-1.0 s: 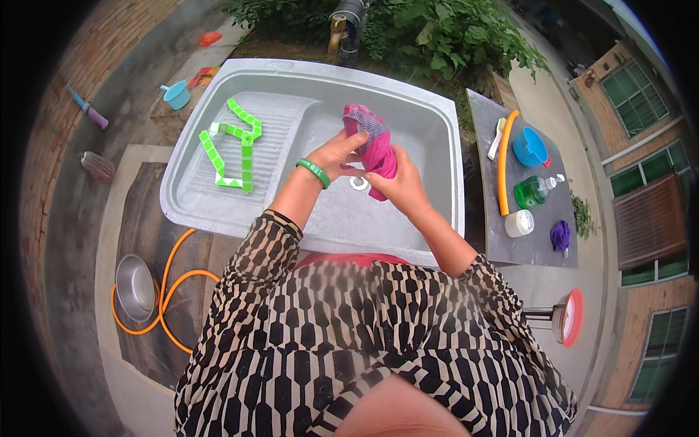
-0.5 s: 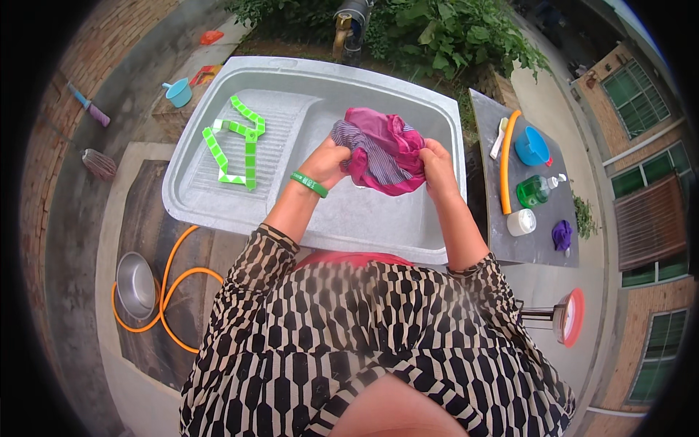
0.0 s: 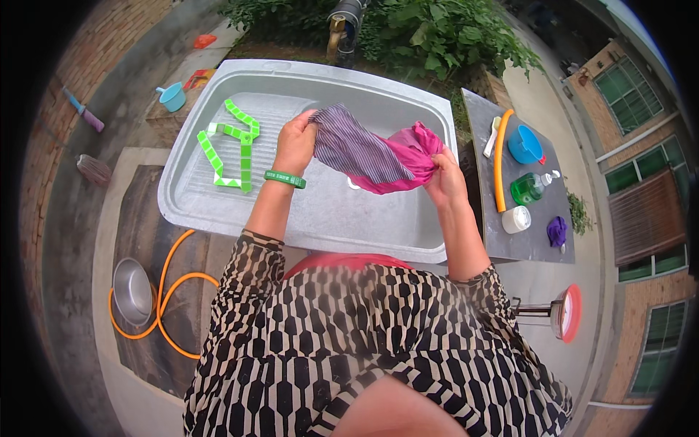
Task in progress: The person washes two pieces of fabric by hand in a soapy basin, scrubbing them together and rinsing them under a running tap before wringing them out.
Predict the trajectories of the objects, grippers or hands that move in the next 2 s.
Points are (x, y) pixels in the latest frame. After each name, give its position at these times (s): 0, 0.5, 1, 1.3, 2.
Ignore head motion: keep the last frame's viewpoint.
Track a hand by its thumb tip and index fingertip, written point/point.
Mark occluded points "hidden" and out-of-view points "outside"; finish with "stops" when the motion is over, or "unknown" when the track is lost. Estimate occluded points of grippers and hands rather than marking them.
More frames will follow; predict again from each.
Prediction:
pink cloth with striped panel: (379, 155) (432, 202) (435, 236) (456, 286) (478, 316)
left hand: (314, 122)/(326, 115) (364, 120)/(379, 114) (383, 162)/(395, 158) (414, 241)/(432, 241) (480, 289)/(483, 289)
right hand: (432, 157)/(427, 135) (522, 239)/(521, 219) (510, 263)/(500, 254) (503, 282)/(496, 269) (498, 336)/(499, 339)

